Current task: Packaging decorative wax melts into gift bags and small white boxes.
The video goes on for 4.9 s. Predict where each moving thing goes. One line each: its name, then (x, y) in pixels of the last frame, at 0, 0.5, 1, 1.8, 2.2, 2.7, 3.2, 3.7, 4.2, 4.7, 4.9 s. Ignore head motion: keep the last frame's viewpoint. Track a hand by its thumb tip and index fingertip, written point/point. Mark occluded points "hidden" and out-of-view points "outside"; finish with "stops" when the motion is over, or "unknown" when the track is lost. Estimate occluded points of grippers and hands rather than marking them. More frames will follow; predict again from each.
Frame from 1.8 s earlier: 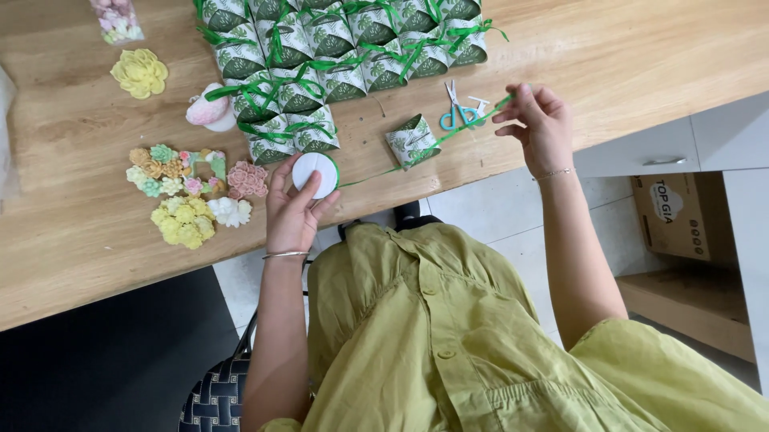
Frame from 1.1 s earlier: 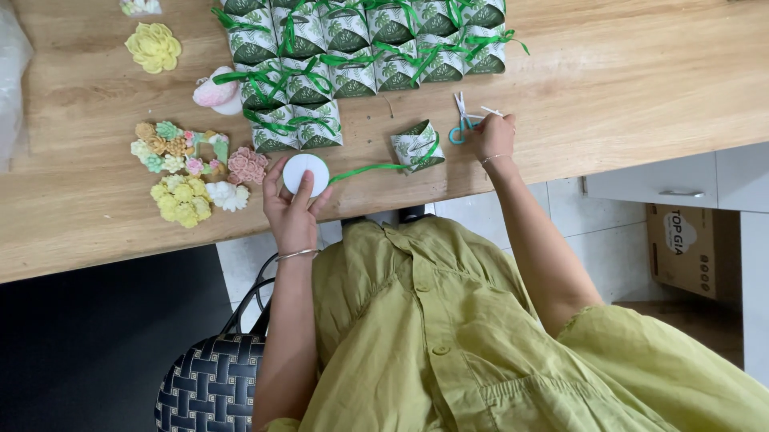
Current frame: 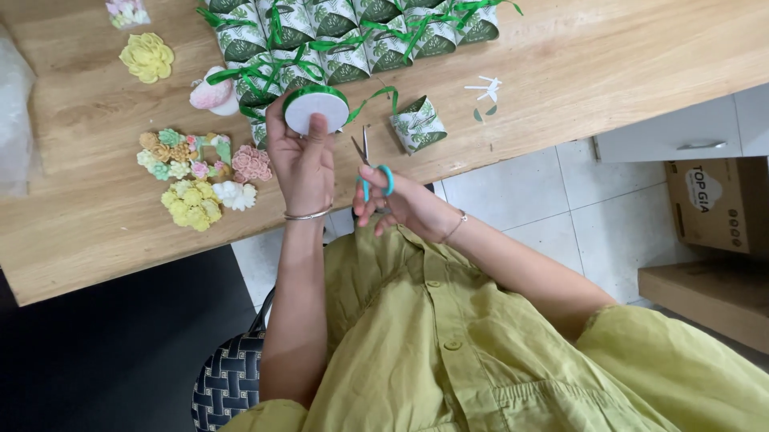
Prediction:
white spool of green ribbon: (316, 110) (297, 112) (307, 114) (302, 94) (328, 75) (336, 81) (347, 90) (316, 105) (344, 96) (412, 53) (486, 58)
teal-handled scissors: (370, 169) (358, 158) (342, 157) (347, 156) (370, 159) (384, 149) (385, 146) (464, 109) (472, 111) (497, 78) (515, 85)
length of green ribbon: (384, 91) (364, 133) (368, 123) (363, 107) (357, 121) (361, 117) (367, 119) (349, 139) (368, 140) (421, 98) (449, 99)
left hand: (317, 117)/(294, 94) (299, 121)/(276, 94) (309, 121)/(292, 100) (299, 101)/(287, 82) (328, 88)/(311, 74) (333, 96)/(313, 78) (350, 105)/(321, 89) (314, 117)/(299, 102) (334, 107)/(339, 95) (408, 66)/(386, 53) (472, 78)/(453, 60)
right hand: (369, 168)/(362, 199) (356, 153)/(355, 191) (342, 149)/(337, 187) (347, 156)/(352, 190) (380, 149)/(373, 191) (407, 137)/(386, 187) (407, 132)/(382, 177) (451, 125)/(471, 128) (471, 125)/(486, 120) (477, 94)/(481, 96) (482, 102)/(494, 100)

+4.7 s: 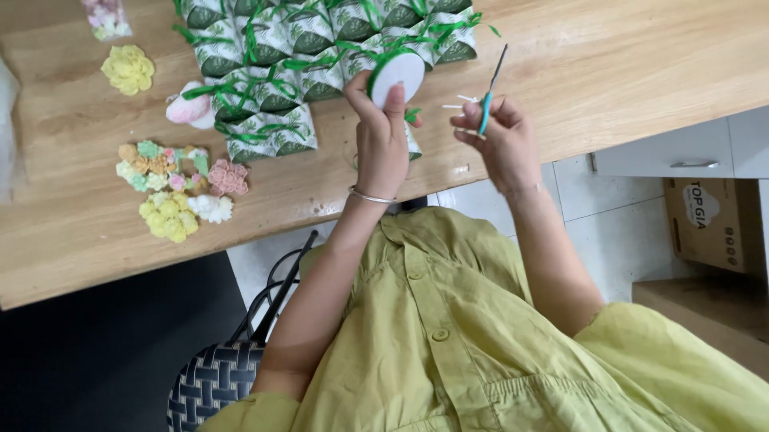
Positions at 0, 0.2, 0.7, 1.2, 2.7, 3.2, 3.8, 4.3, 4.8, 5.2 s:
white spool of green ribbon: (396, 78) (472, 81) (498, 39) (505, 67) stops
teal-handled scissors: (489, 96) (504, 106) (589, 88) (620, 78) (410, 137) (412, 132) (481, 130) (491, 117) (510, 114) (513, 105)
length of green ribbon: (412, 116) (441, 116) (502, 117) (525, 114) (402, 97) (415, 94) (416, 103) (353, 206) (376, 195) (424, 198)
left hand: (398, 87)/(377, 73) (463, 97)/(445, 79) (487, 48)/(471, 36) (517, 54)/(495, 52) (390, 113)/(395, 108) (402, 109)/(407, 106) (414, 112)/(413, 107) (360, 177)/(353, 176) (367, 162)/(364, 149) (423, 166)/(423, 161)
right hand: (471, 110)/(476, 112) (474, 120)/(486, 118) (549, 101)/(560, 99) (574, 95)/(586, 90) (390, 156)/(400, 153) (392, 144)/(405, 158) (474, 147)/(499, 144) (491, 135)/(513, 101) (505, 132)/(518, 125) (441, 155)/(431, 155)

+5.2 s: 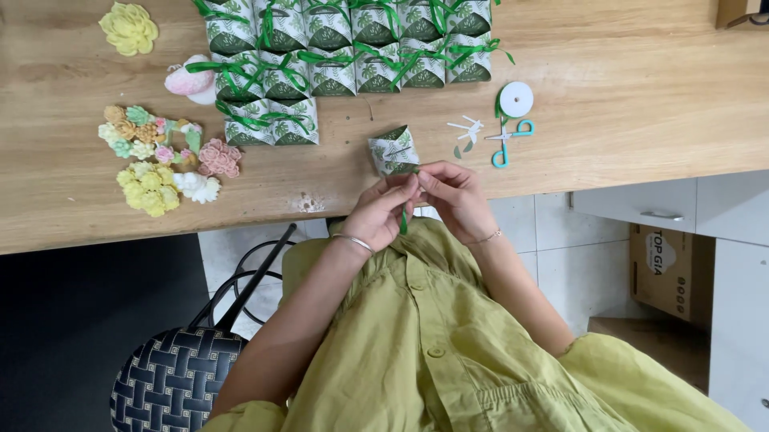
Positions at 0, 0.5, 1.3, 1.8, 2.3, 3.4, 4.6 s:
green and white leaf-print gift box: (394, 151) (397, 153) (384, 164) stops
length of green ribbon: (404, 216) (431, 202) (409, 192) (393, 156) (418, 153) (372, 141) (381, 158)
left hand: (408, 183)/(409, 178) (391, 144)/(397, 137) (388, 162)/(395, 155) (347, 135)/(343, 140) (377, 143)/(376, 122) (389, 146)/(373, 135) (327, 160)/(316, 153)
right hand: (427, 176)/(418, 174) (422, 161)/(422, 158) (406, 156)/(411, 150) (434, 175)/(432, 165) (435, 164)/(425, 155) (394, 152)/(386, 141) (457, 146)/(451, 149)

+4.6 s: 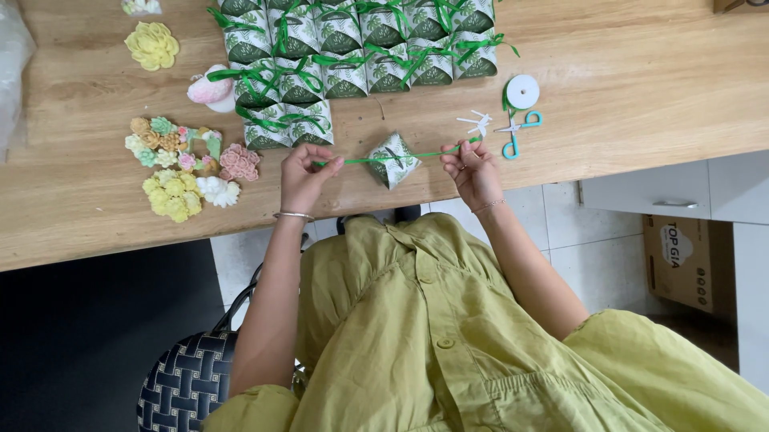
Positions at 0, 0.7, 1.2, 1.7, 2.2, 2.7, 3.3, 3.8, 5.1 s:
length of green ribbon: (393, 157) (395, 158) (400, 157) (403, 141) (410, 136) (407, 149) stops
left hand: (341, 161)/(330, 155) (381, 177)/(368, 147) (387, 159)/(381, 164) (397, 149)/(398, 142) (406, 145)/(405, 138) (407, 152)/(402, 141) (407, 149)/(396, 143) (407, 151)/(399, 147) (402, 157)/(405, 148)
right hand: (466, 143)/(461, 146) (426, 161)/(427, 139) (414, 158)/(418, 163) (414, 142)/(411, 140) (418, 139)/(415, 134) (413, 151)/(416, 144) (408, 153)/(417, 145) (413, 154)/(419, 152) (412, 151)/(413, 149)

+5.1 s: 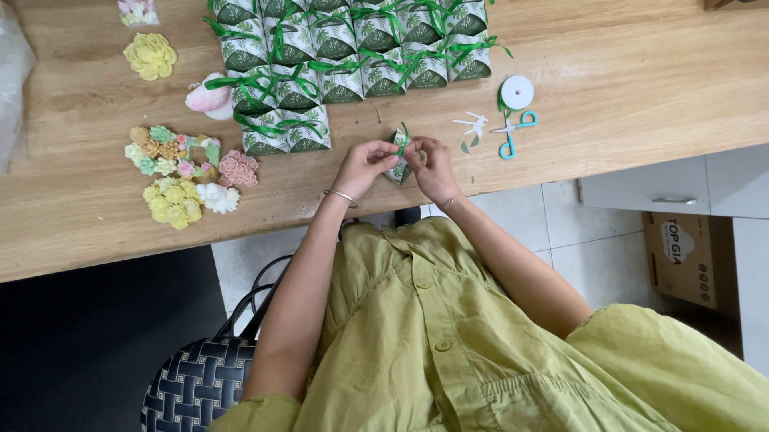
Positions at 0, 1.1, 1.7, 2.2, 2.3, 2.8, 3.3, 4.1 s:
green and white leaf-print gift box: (398, 160) (396, 159) (391, 162) (356, 112) (357, 110) (354, 98) stops
length of green ribbon: (401, 146) (396, 156) (391, 154) (357, 103) (358, 100) (351, 85) stops
left hand: (396, 160)/(398, 151) (381, 169)/(371, 152) (349, 233)/(345, 226) (313, 262)/(310, 256) (312, 264)/(308, 257) (315, 286)/(306, 280) (354, 313)/(342, 300) (432, 327)/(423, 311)
right hand: (405, 154)/(406, 151) (422, 150)/(429, 143) (406, 181)/(390, 142) (367, 127)/(364, 94) (368, 121)/(366, 86) (397, 194)/(404, 165) (452, 274)/(449, 268) (491, 321)/(491, 318)

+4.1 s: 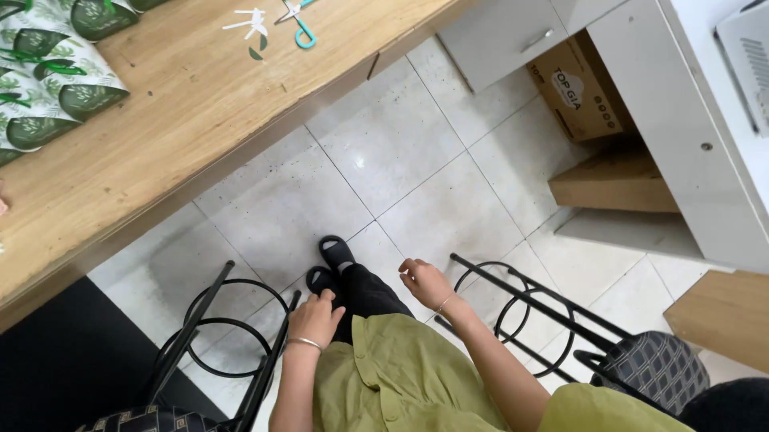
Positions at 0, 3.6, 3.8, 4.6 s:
stack of taped cardboard boxes: hidden (173, 170) (233, 156) (286, 157)
left hand: (342, 310)/(330, 299) (257, 157)/(255, 157) (308, 165)/(306, 165) (227, 179)/(212, 178)

